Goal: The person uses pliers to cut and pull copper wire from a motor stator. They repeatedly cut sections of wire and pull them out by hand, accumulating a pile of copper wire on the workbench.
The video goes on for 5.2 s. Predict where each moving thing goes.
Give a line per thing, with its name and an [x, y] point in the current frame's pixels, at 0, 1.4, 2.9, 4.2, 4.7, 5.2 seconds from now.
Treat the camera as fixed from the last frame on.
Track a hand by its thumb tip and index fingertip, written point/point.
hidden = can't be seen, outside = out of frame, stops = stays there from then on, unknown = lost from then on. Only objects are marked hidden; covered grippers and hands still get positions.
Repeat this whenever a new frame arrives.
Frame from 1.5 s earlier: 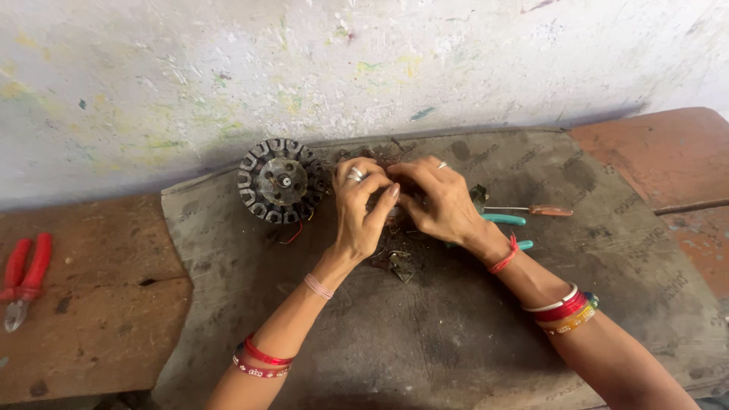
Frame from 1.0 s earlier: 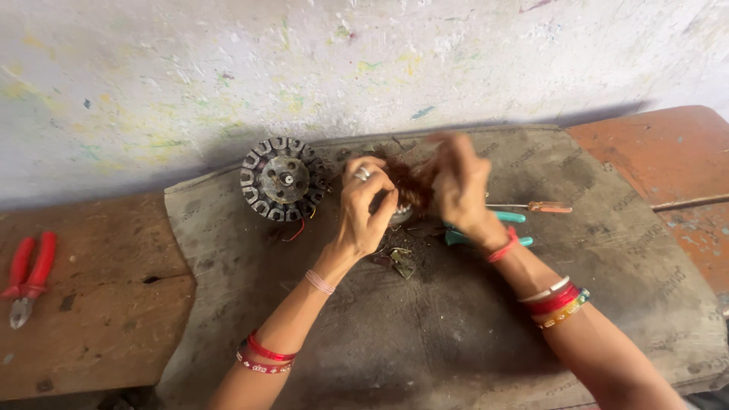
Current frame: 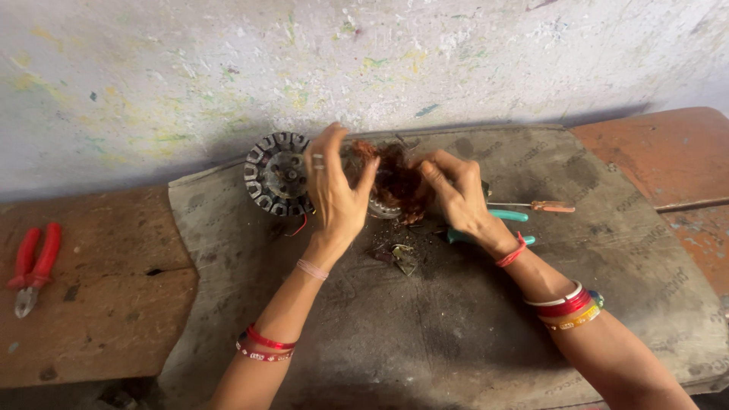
left hand: [375, 155]/[342, 128] [390, 180]/[372, 149] [398, 185]/[387, 156] [373, 160]/[376, 147] [395, 184]/[352, 136] [375, 168]/[361, 146]
right hand: [425, 164]/[413, 165] [421, 176]/[421, 161] [403, 188]/[405, 160] [410, 164]/[410, 162] [420, 164]/[422, 148] [425, 163]/[423, 148]

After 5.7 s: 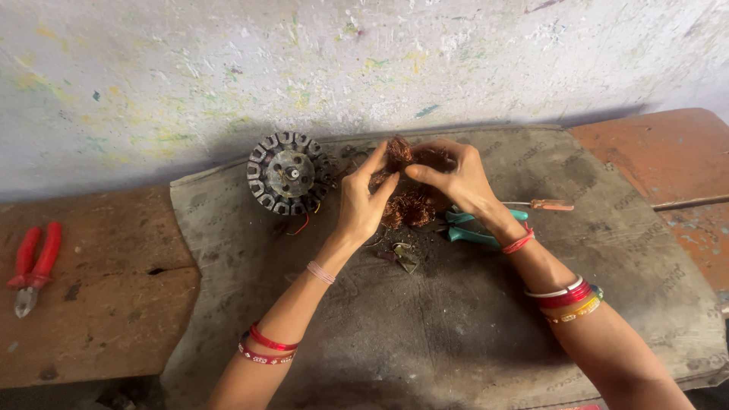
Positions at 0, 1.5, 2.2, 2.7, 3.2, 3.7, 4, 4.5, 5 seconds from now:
motor stator with tangled copper windings: [406, 186] [410, 178] [423, 187] [424, 185] [402, 174] stops
left hand: [397, 177]/[384, 141] [387, 164]/[389, 157] [408, 174]/[397, 147] [399, 170]/[400, 159] [373, 160]/[371, 147] [384, 170]/[359, 140] [384, 178]/[360, 137] [401, 164]/[393, 146] [378, 158]/[377, 165]
right hand: [410, 172]/[414, 152] [428, 146]/[421, 139] [421, 156]/[423, 132] [468, 114]/[450, 119] [455, 142]/[457, 114] [467, 171]/[456, 159] [496, 259]/[465, 210] [512, 261]/[481, 219] [514, 261]/[487, 220]

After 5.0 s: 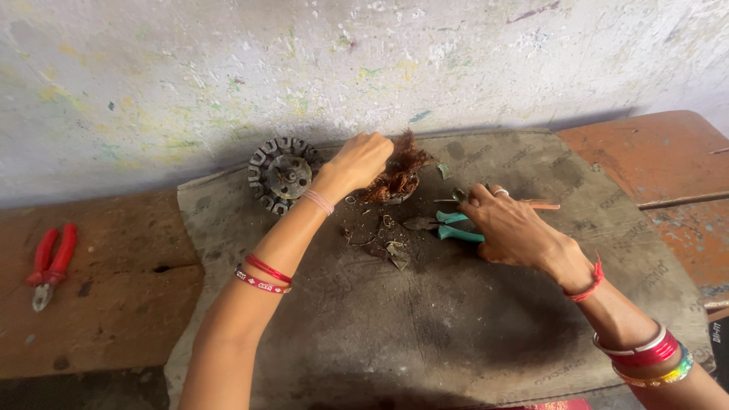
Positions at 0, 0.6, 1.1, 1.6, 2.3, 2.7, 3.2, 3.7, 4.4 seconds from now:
motor stator with tangled copper windings: [396, 172] [391, 169] [391, 176] [383, 183] [385, 175] [383, 172] [386, 171] stops
left hand: [370, 157]/[369, 163] [373, 151]/[369, 135] [369, 149]/[355, 143] [376, 159]/[368, 153] [362, 156]/[367, 175] [367, 153]/[377, 153] [365, 152]/[366, 177] [363, 154]/[367, 175] [374, 160]/[378, 149]
right hand: [493, 245]/[468, 209] [417, 168]/[444, 140] [400, 157]/[395, 129] [405, 189]/[386, 170] [374, 197]/[382, 163] [375, 198]/[385, 168] [376, 200]/[383, 167] [375, 203]/[378, 182] [390, 192]/[381, 182]

